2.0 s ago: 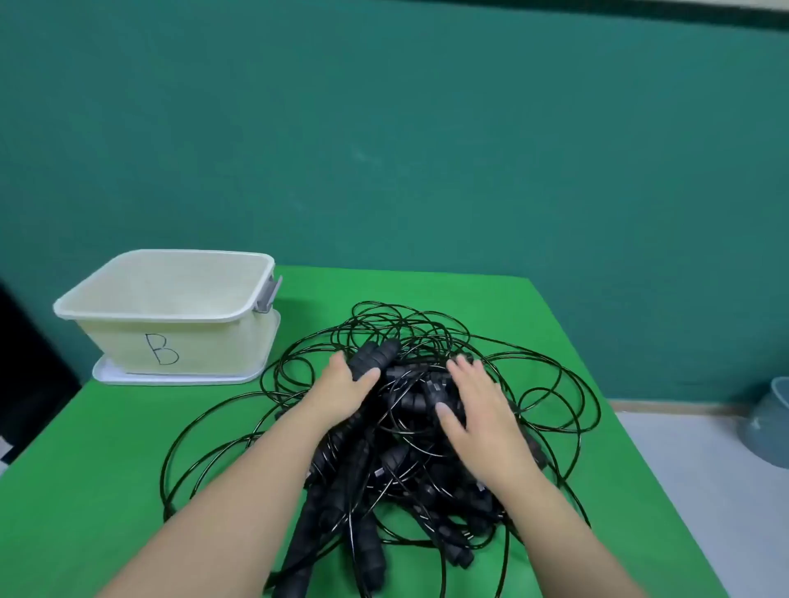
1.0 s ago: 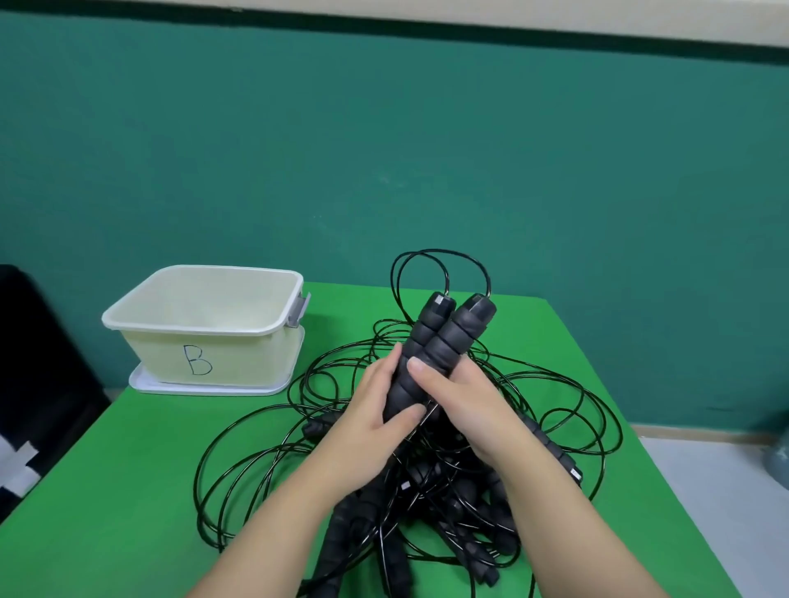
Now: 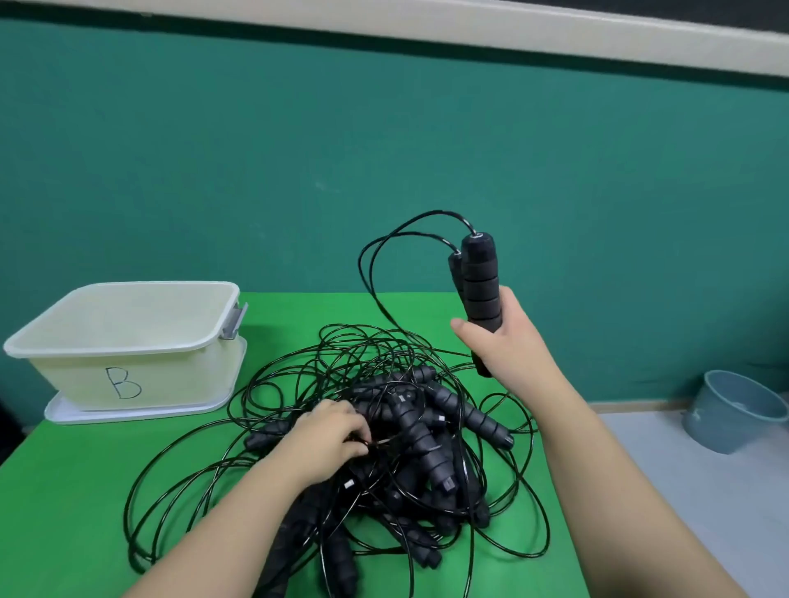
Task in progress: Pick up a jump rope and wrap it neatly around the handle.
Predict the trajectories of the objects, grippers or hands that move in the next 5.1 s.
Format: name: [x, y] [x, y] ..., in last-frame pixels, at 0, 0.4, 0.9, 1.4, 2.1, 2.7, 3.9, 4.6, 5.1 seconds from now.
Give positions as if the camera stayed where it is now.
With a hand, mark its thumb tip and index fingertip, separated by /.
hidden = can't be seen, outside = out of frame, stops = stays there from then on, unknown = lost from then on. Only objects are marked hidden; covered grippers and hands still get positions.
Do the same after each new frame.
black jump rope with foam handles: [478, 296] [492, 261] [489, 289] [459, 297] [439, 287] [415, 312] outside outside outside
left hand: [371, 443]/[372, 436] [395, 417]/[398, 404] [455, 458]/[437, 446] [365, 256]/[376, 261] [178, 63]/[205, 74] [193, 216]/[216, 220] outside outside outside
right hand: [454, 317]/[468, 299] [463, 280]/[476, 268] [461, 309]/[477, 296] [433, 321]/[449, 306] [405, 310]/[422, 294] [379, 344]/[398, 323] outside/[383, 558] outside outside

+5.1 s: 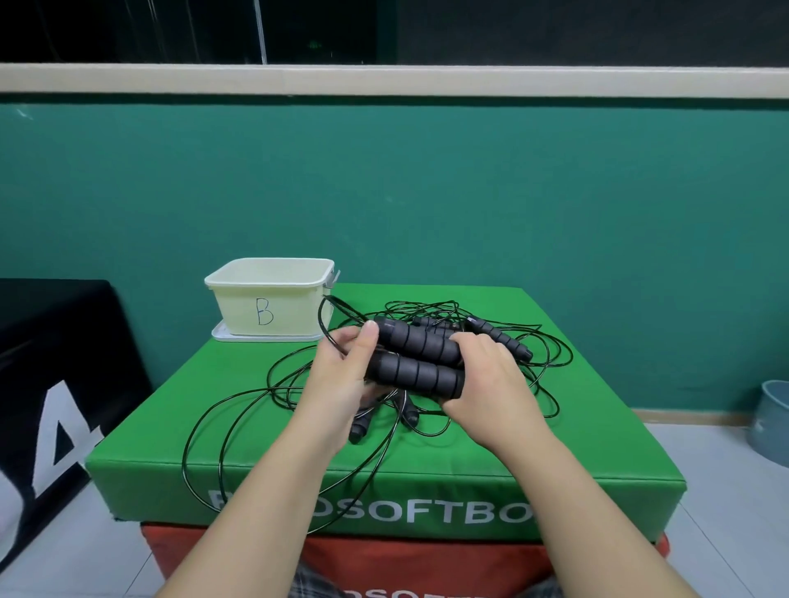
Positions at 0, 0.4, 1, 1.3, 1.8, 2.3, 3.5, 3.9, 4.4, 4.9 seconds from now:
black jump rope with foam handles: [417, 359] [432, 366] [501, 337] [475, 333] [470, 337] [423, 384] [425, 374] [387, 367] [431, 356] [420, 346]
left hand: [373, 323]/[370, 327] [387, 343]/[389, 312] [382, 364]/[389, 357] [431, 412]/[437, 354] [402, 400]/[426, 377] [339, 378]/[298, 398] [427, 407]/[433, 421] [436, 371]/[444, 385] [456, 396]/[475, 410] [404, 399]/[409, 410]
right hand: [443, 388]/[446, 343] [475, 389]/[463, 338] [476, 378]/[490, 359] [447, 346]/[441, 354] [448, 378]/[450, 370] [439, 411]/[440, 374] [446, 393]/[461, 359] [439, 391]/[449, 355] [446, 390]/[464, 358] [420, 395]/[430, 379]

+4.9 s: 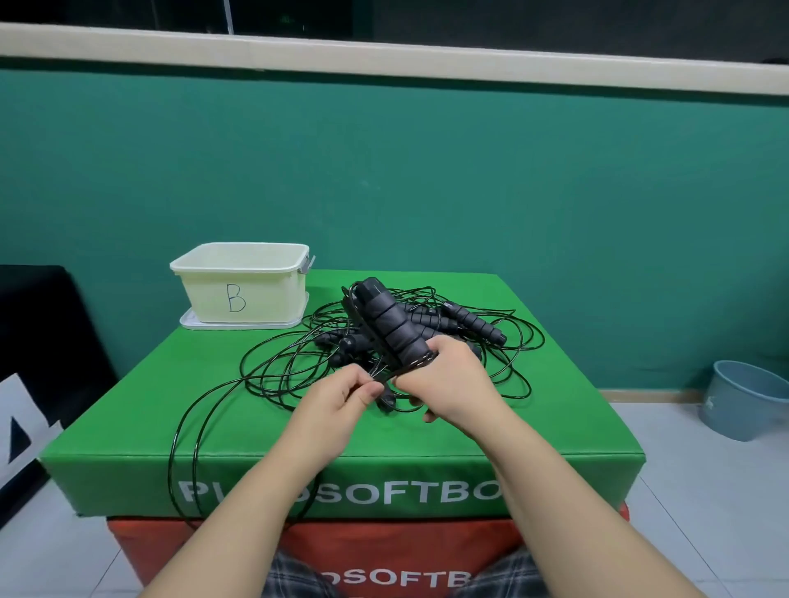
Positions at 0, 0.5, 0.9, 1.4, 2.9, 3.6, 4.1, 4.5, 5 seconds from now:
black jump rope with foam handles: [394, 330] [379, 335] [365, 344] [378, 316] [421, 306] [384, 321] [374, 360] [402, 337] [382, 347]
left hand: [379, 384]/[384, 394] [373, 359]/[369, 390] [373, 354]/[371, 380] [361, 355]/[372, 337] [402, 338]/[419, 319] [387, 331]/[376, 355] [382, 372]/[365, 395] [378, 368]/[392, 357] [370, 369]/[376, 377]
right hand: [395, 379]/[404, 363] [370, 363]/[400, 341] [366, 391]/[392, 318] [382, 356]/[400, 313] [421, 328]/[439, 291] [419, 333]/[410, 318] [366, 413]/[401, 327] [394, 385]/[419, 332] [388, 381]/[401, 337]

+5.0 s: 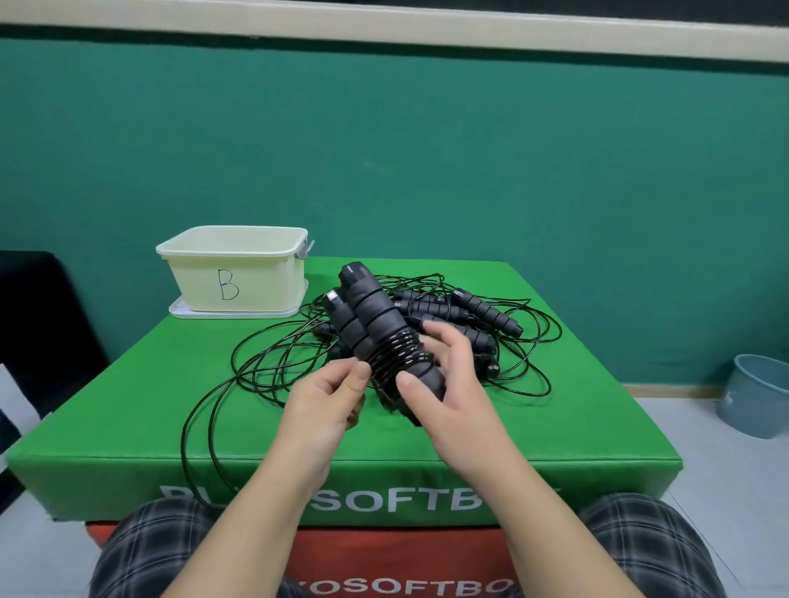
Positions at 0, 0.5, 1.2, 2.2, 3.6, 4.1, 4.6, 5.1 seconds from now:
black jump rope with foam handles: [387, 338] [387, 356] [388, 348] [397, 351] [380, 361] [417, 341] [381, 367] [382, 367]
left hand: [373, 363]/[380, 373] [376, 371]/[379, 386] [380, 367]/[385, 389] [373, 372]/[385, 383] [376, 375]/[378, 387] [374, 378]/[395, 378] [354, 370]/[363, 392] [364, 374]/[365, 394]
right hand: [394, 379]/[410, 325] [379, 404]/[418, 324] [402, 364]/[403, 333] [388, 395]/[413, 332] [374, 416]/[391, 328] [398, 381]/[428, 312] [386, 389]/[387, 347] [358, 427]/[389, 335]

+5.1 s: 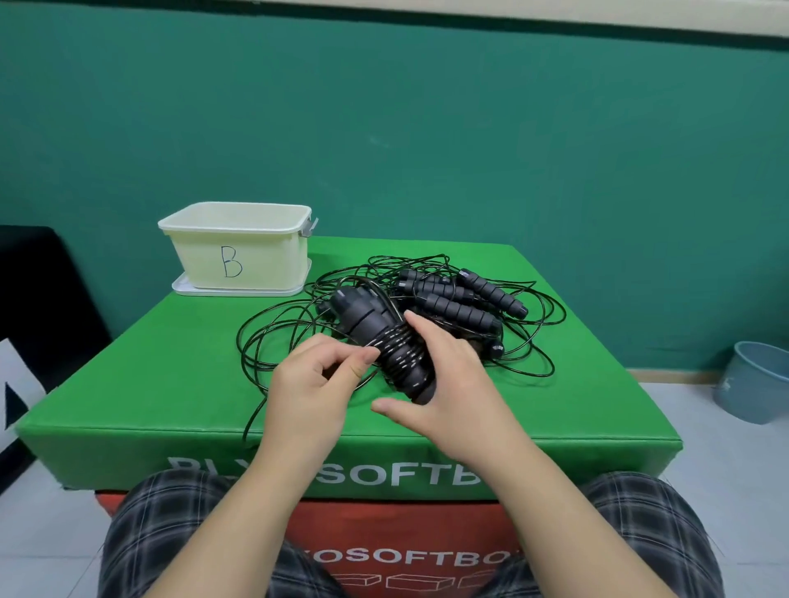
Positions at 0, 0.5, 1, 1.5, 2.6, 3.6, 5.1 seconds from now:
black jump rope with foam handles: [391, 342] [403, 329] [389, 346] [401, 341] [384, 345] [398, 353] [411, 353]
left hand: [373, 348]/[375, 367] [363, 339]/[373, 341] [356, 337]/[357, 371] [370, 348]/[379, 365] [369, 342]/[361, 364] [361, 350]/[374, 352] [352, 359]/[370, 369]
right hand: [367, 401]/[398, 311] [386, 370]/[407, 303] [400, 352]/[406, 299] [387, 387]/[415, 310] [413, 349]/[389, 308] [384, 389]/[398, 332] [386, 377]/[400, 313]

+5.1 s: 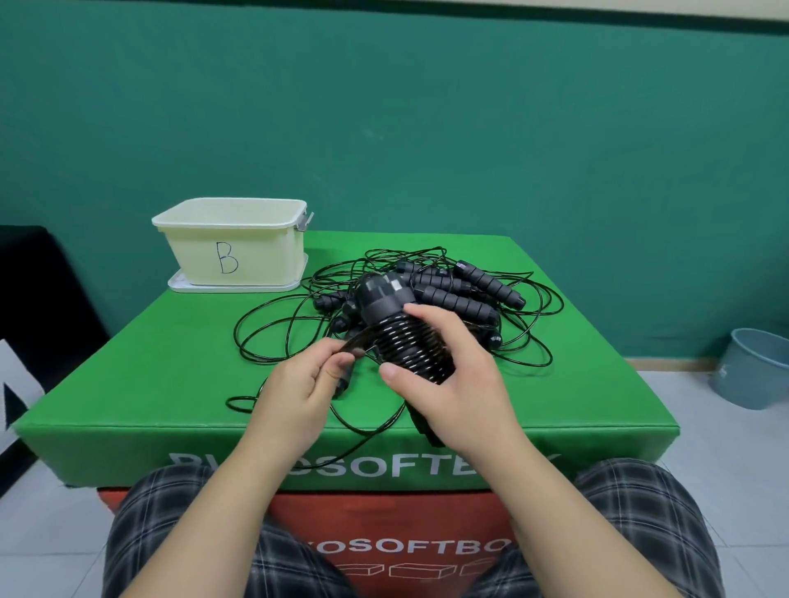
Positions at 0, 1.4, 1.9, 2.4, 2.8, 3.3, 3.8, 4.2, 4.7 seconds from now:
black jump rope with foam handles: [407, 345] [388, 350] [410, 346] [401, 373] [390, 377] [400, 359] [413, 378] [402, 395] [387, 427]
left hand: [348, 352]/[367, 361] [370, 344]/[365, 351] [377, 363]/[388, 356] [363, 362]/[368, 353] [361, 345]/[361, 388] [387, 366]/[377, 377] [381, 354]/[367, 368] [370, 356]/[377, 352] [388, 368]/[381, 374]
right hand: [383, 369]/[395, 305] [354, 395]/[396, 295] [391, 376]/[423, 296] [378, 390]/[387, 337] [394, 353]/[378, 313] [382, 393]/[406, 303] [387, 386]/[392, 335] [381, 387]/[380, 342] [386, 376]/[380, 355]

